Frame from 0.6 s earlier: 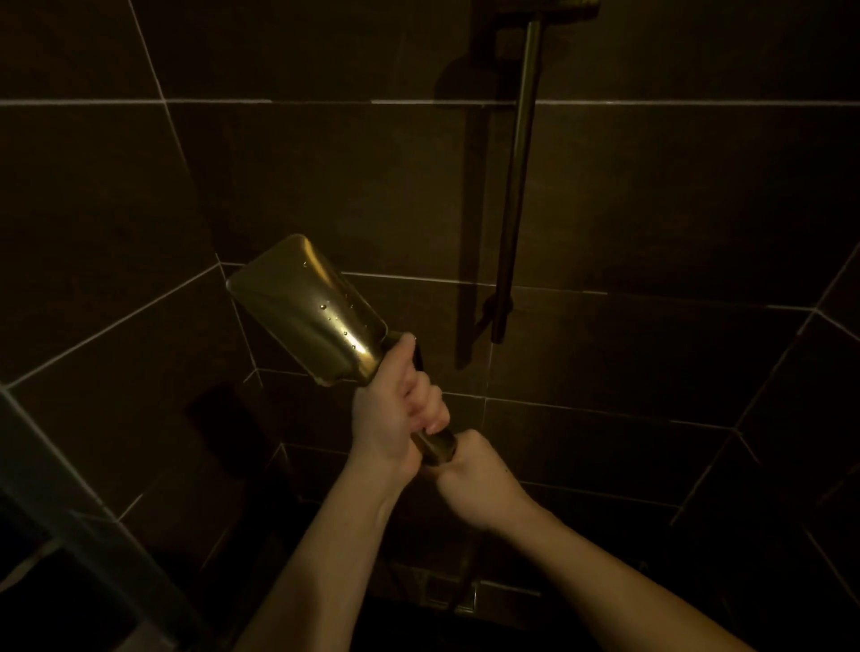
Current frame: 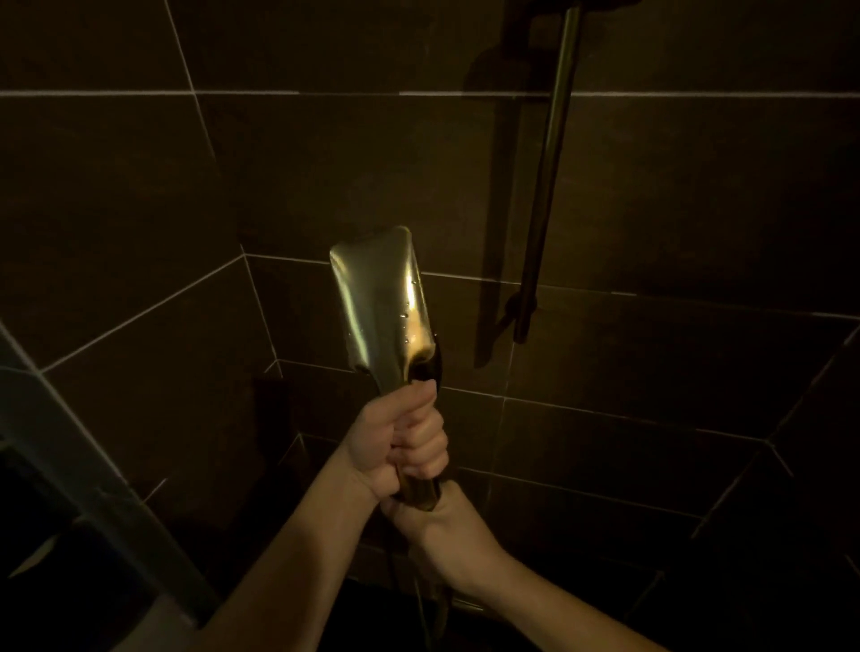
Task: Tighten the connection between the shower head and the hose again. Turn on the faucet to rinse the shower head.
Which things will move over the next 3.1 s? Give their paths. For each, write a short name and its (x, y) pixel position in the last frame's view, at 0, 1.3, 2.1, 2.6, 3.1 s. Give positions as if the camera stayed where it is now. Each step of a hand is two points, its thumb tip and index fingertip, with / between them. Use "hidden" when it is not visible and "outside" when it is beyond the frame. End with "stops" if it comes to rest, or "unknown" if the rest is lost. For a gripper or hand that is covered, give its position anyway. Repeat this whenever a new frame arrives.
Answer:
gold handheld shower head: (390, 329) (251, 407) (261, 402) (262, 408) (259, 421)
metal shower hose: (438, 616) (321, 476) (336, 478) (312, 485) (317, 491)
left hand: (445, 382)/(408, 421) (293, 435)/(293, 448) (298, 432)/(293, 442) (293, 442)/(285, 451) (294, 453)/(284, 460)
right hand: (385, 503)/(387, 521) (394, 369)/(409, 373) (396, 356)/(413, 375) (398, 360)/(408, 376) (397, 370)/(406, 366)

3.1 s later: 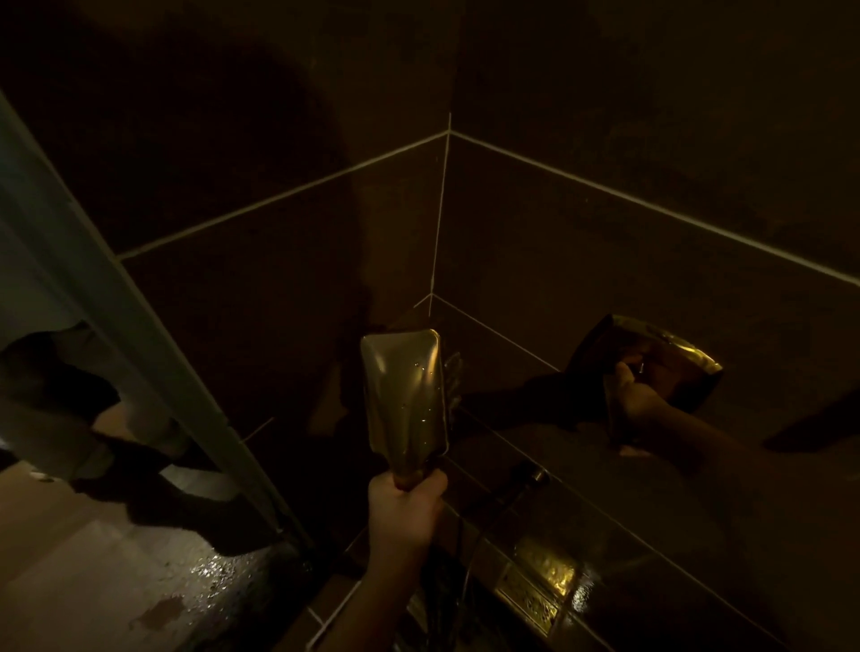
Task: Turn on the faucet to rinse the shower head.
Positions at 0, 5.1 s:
gold handheld shower head: (406, 410) (370, 575)
metal shower hose: (466, 578) (457, 613)
left hand: (439, 477)/(430, 502) (416, 637)/(418, 628)
right hand: (606, 384)/(614, 377) (626, 371)/(619, 389)

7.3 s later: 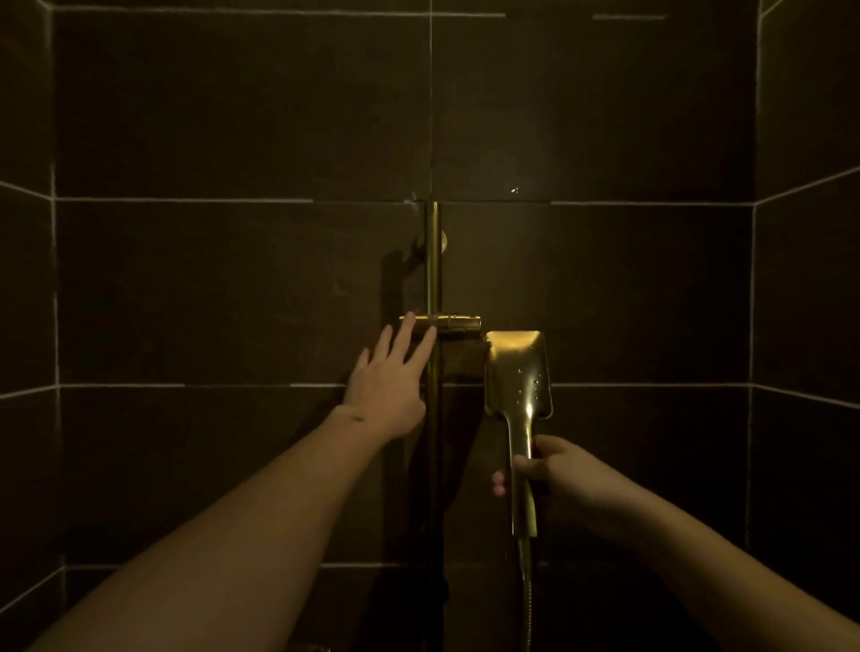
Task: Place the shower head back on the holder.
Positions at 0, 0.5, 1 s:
gold handheld shower head: (519, 403) (534, 279) (507, 191)
metal shower hose: (527, 594) (533, 479) (487, 435)
left hand: (417, 393)/(435, 319) (446, 389)/(464, 315) (447, 390)/(463, 316)
right hand: (517, 459)/(508, 448) (533, 322)/(523, 331) (504, 239)/(492, 241)

